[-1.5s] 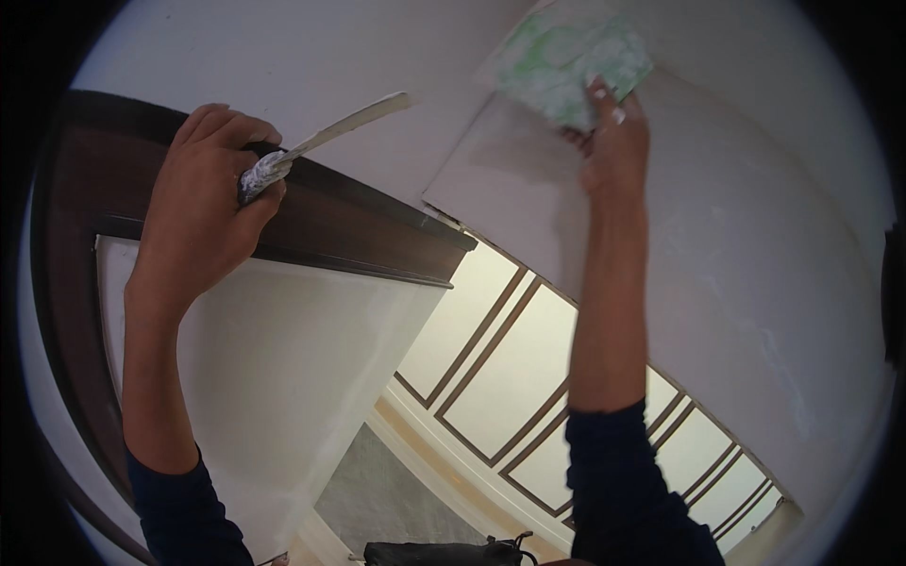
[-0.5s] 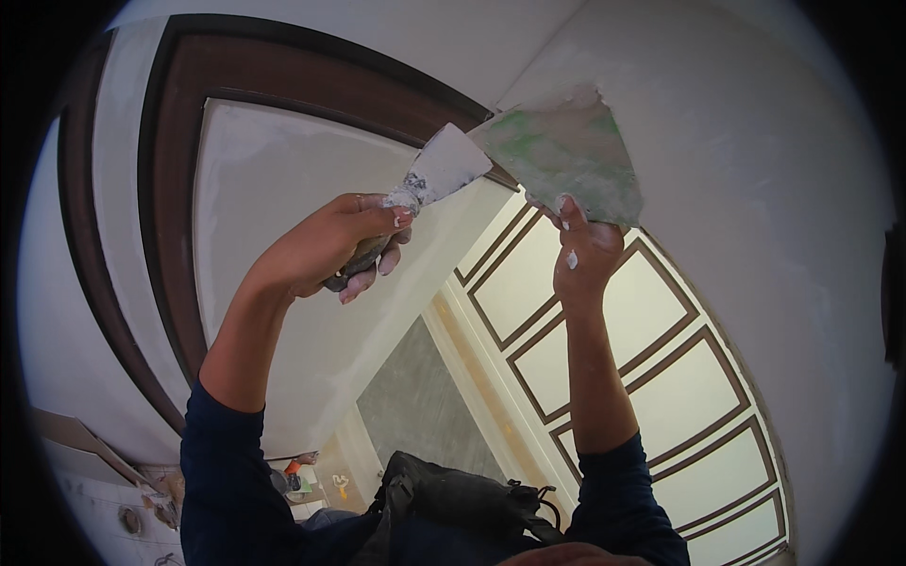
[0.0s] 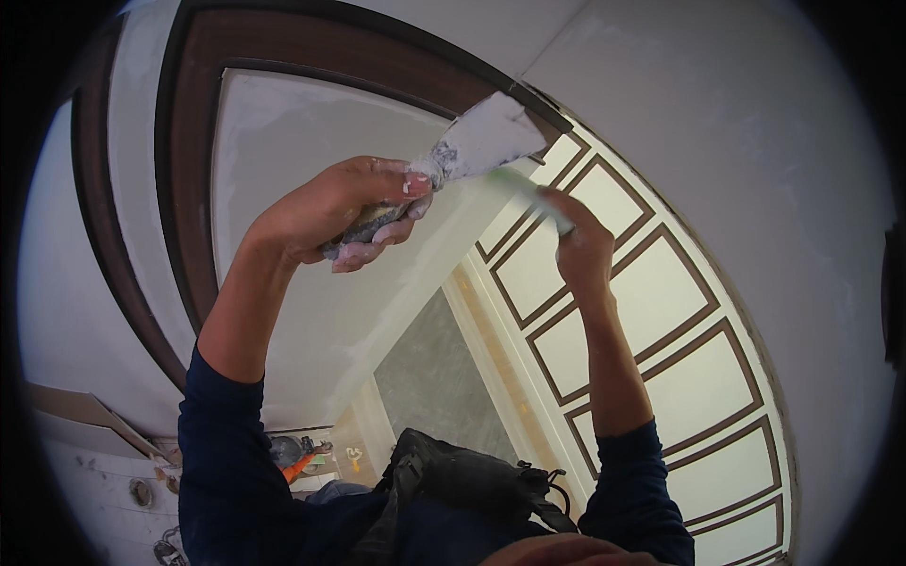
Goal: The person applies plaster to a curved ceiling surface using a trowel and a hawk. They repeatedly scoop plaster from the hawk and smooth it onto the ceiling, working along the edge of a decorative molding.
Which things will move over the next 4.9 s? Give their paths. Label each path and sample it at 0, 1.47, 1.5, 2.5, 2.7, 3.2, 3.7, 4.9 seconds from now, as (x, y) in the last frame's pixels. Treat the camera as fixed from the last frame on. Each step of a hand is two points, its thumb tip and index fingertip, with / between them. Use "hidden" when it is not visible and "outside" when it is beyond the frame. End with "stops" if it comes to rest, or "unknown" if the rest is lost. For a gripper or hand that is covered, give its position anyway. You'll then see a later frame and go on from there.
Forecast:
metal putty knife: (446, 163) (396, 4) (398, 3) (396, 8) (395, 8) (397, 6) (392, 5) (535, 352)
green plastic plaster scraper: (527, 195) outside outside outside outside outside (710, 10) (582, 300)
left hand: (428, 170)/(411, 206) (368, 16)/(359, 10) (369, 16)/(360, 10) (361, 20)/(359, 8) (363, 20)/(362, 9) (361, 20)/(361, 8) (373, 13)/(366, 3) (511, 344)/(498, 379)
right hand: (548, 213)/(545, 195) outside outside outside outside outside (739, 28)/(739, 33) (586, 273)/(562, 291)

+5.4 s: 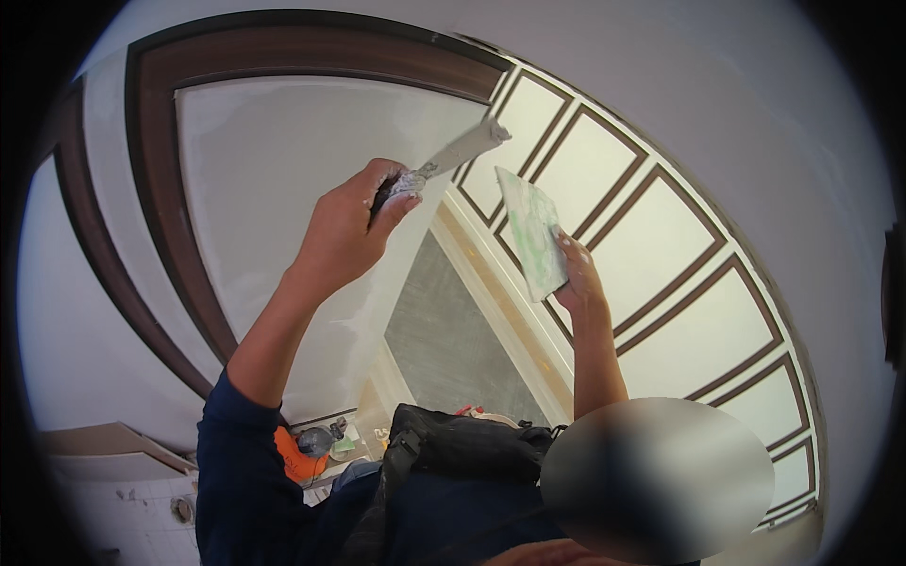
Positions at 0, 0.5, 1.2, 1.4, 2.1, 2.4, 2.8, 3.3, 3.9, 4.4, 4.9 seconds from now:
metal putty knife: (432, 167) (396, 168) outside outside outside outside outside outside outside outside outside
green plastic plaster scraper: (531, 233) (489, 236) outside outside outside outside outside outside outside outside outside
left hand: (411, 197)/(406, 181) (375, 181)/(383, 154) (305, 15)/(287, 17) (303, 16)/(291, 13) (292, 14)/(277, 8) stops
right hand: (548, 230)/(530, 230) (531, 243)/(506, 228) unknown

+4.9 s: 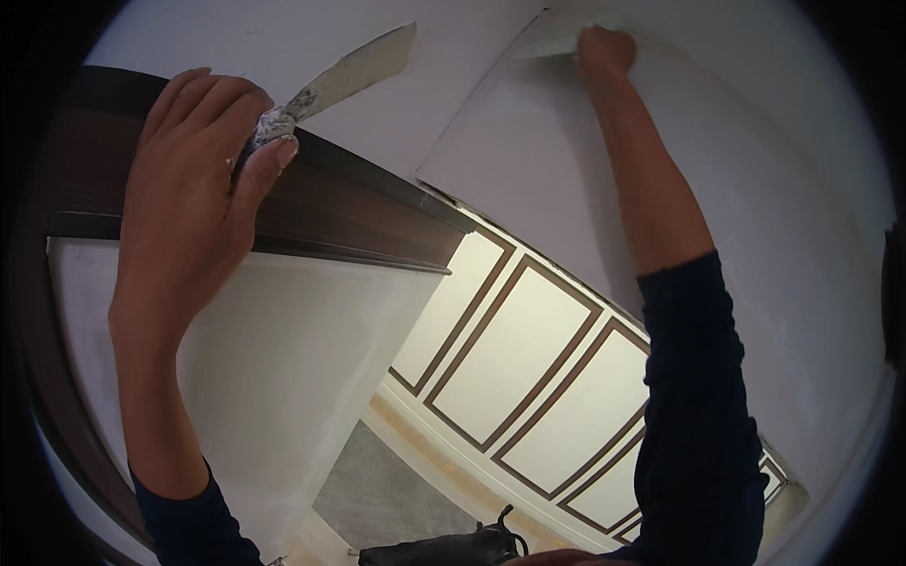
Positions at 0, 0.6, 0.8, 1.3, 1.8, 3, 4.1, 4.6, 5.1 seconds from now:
metal putty knife: (307, 102) (302, 94) (299, 88) (310, 104) (318, 111) (295, 81) (267, 43) hidden hidden
green plastic plaster scraper: (562, 40) (530, 35) (535, 31) (571, 36) (538, 39) (550, 34) (830, 195) hidden outside
left hand: (266, 137)/(253, 108) (261, 130)/(245, 103) (257, 122)/(242, 96) (269, 137)/(260, 109) (281, 141)/(268, 124) (245, 117)/(232, 109) (184, 85)/(190, 66) unknown
right hand: (581, 27)/(583, 38) (547, 10)/(555, 24) (561, 13)/(568, 25) (593, 30)/(595, 38) (561, 35)/(568, 37) (571, 15)/(578, 22) (847, 207)/(847, 202) unknown

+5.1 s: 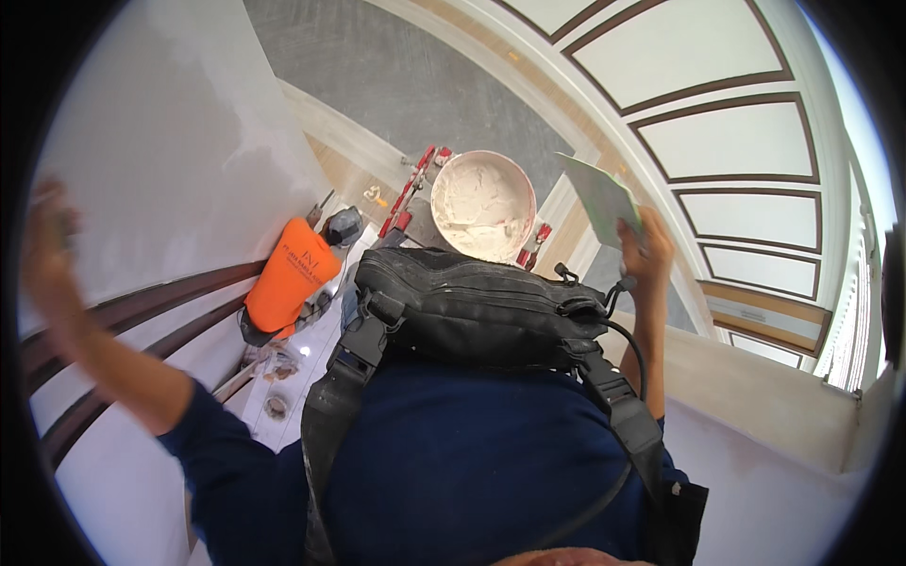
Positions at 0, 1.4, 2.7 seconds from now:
metal putty knife: hidden (401, 180) (361, 162)
green plastic plaster scraper: (599, 198) (465, 178) (498, 204)
right hand: (621, 225)/(625, 209) (486, 193)/(473, 177) (521, 196)/(508, 195)

